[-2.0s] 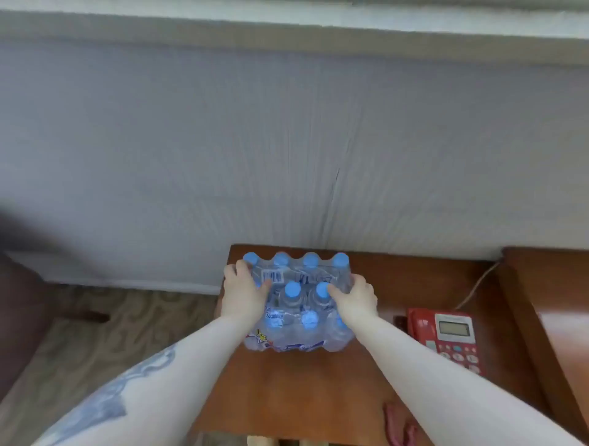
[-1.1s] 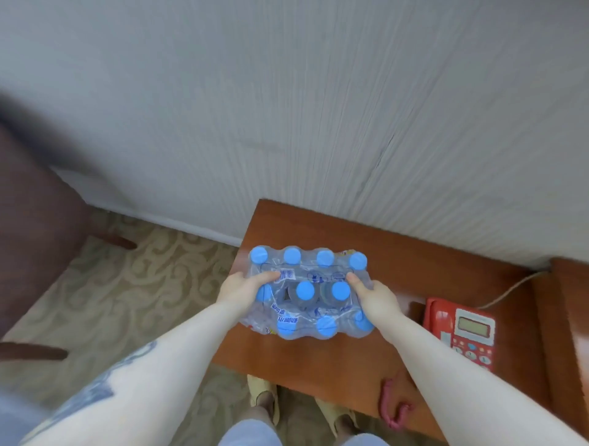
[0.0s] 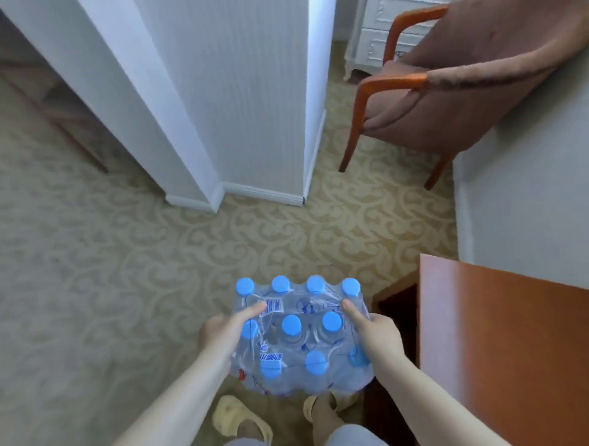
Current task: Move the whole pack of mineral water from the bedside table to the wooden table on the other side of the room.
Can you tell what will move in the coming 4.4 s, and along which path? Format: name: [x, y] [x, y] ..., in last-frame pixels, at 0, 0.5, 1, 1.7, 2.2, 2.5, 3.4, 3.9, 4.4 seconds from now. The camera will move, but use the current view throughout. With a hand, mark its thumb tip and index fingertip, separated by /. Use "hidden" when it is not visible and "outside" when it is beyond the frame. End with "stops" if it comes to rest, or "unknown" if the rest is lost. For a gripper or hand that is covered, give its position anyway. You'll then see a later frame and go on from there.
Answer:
shrink-wrapped pack of water bottles: [300, 335] [12, 348] outside outside outside outside outside outside outside
left hand: [271, 306]/[257, 318] outside outside outside outside outside outside outside outside
right hand: [340, 300]/[347, 335] [24, 286]/[112, 295] outside outside outside outside outside outside outside

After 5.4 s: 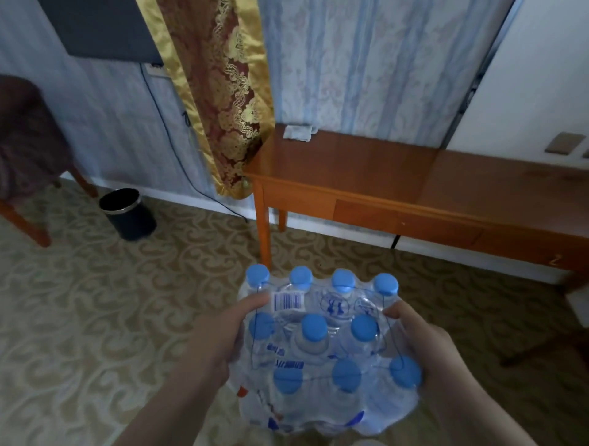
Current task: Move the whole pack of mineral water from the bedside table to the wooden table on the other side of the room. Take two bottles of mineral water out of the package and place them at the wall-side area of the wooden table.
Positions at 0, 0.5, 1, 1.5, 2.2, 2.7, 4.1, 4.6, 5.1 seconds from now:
shrink-wrapped pack of water bottles: [322, 349] [325, 208] [301, 138] [306, 118] [314, 112] [313, 113] [312, 121] stops
water bottle with blue cap: hidden hidden hidden hidden hidden [311, 113] [312, 114] [312, 115] [309, 94]
water bottle with blue cap: hidden hidden hidden hidden hidden [328, 113] [326, 116] [327, 117] [326, 99]
left hand: [270, 295]/[240, 327] [296, 173]/[290, 198] [281, 110]/[283, 125] [291, 103]/[289, 108] [302, 93]/[299, 105] [300, 91]/[298, 108] [318, 108]/[317, 102] [320, 106]/[317, 100] [319, 84]/[309, 80]
right hand: [376, 313]/[377, 327] [360, 189]/[362, 200] [333, 133]/[337, 142] [334, 111]/[339, 119] [338, 104]/[344, 114] [337, 101]/[337, 119] [323, 111]/[325, 106] [321, 107]/[331, 105] [320, 88]/[329, 85]

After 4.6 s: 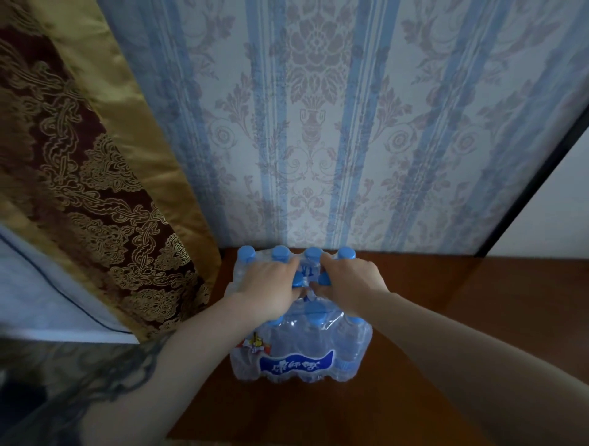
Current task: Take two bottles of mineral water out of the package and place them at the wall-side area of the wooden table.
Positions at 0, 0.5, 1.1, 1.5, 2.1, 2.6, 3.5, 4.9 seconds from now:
water bottle with blue cap: [294, 300] [288, 286] [285, 271] [283, 261] [299, 219] [419, 254] outside outside
water bottle with blue cap: [325, 300] [325, 288] [327, 274] [329, 259] [364, 208] [504, 261] outside outside
left hand: [308, 280]/[297, 261] [305, 256]/[281, 255] [298, 233]/[271, 233] [296, 209]/[266, 211] [328, 141]/[293, 136] [482, 178]/[429, 168] outside outside
right hand: [309, 280]/[326, 266] [308, 265]/[324, 250] [310, 242]/[328, 232] [315, 211]/[338, 207] [358, 113]/[386, 118] [514, 151]/[557, 161] outside outside

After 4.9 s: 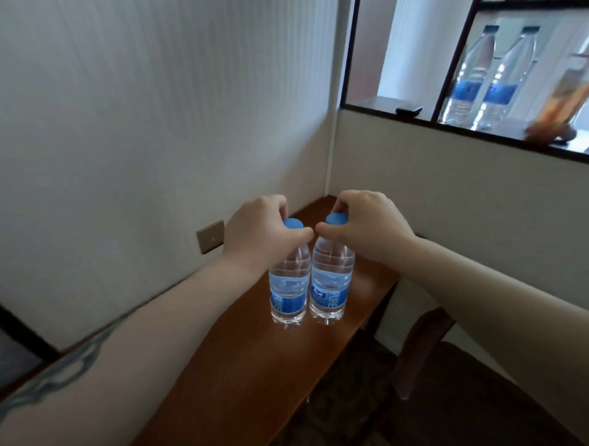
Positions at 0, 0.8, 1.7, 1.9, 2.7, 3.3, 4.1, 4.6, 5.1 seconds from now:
water bottle with blue cap: [290, 276] [349, 225] [338, 179] [330, 180] [293, 190] [288, 189] stops
water bottle with blue cap: [332, 271] [377, 211] [356, 175] [344, 175] [305, 184] [300, 188] stops
left hand: [308, 231]/[281, 229] [351, 191]/[336, 193] [343, 160]/[329, 159] [331, 162]/[321, 161] [294, 174]/[285, 174] [294, 174]/[278, 176] [290, 175]/[280, 170] [295, 175]/[281, 175] [287, 182]/[280, 172]
right hand: [316, 223]/[336, 219] [363, 178]/[374, 175] [346, 154]/[353, 151] [335, 155]/[341, 152] [296, 169]/[300, 164] [292, 175]/[294, 170] [294, 179]/[295, 174] stops

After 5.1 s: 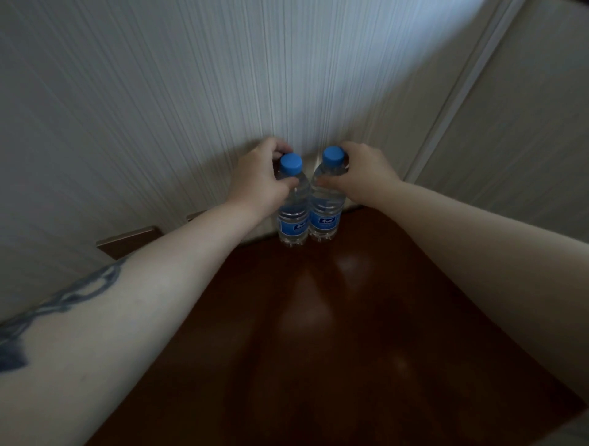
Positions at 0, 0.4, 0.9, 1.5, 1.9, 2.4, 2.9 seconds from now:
right hand: [313, 177]/[328, 157] [315, 177]/[328, 160] [315, 176]/[327, 156] [315, 185]/[328, 160] [317, 190]/[331, 153] stops

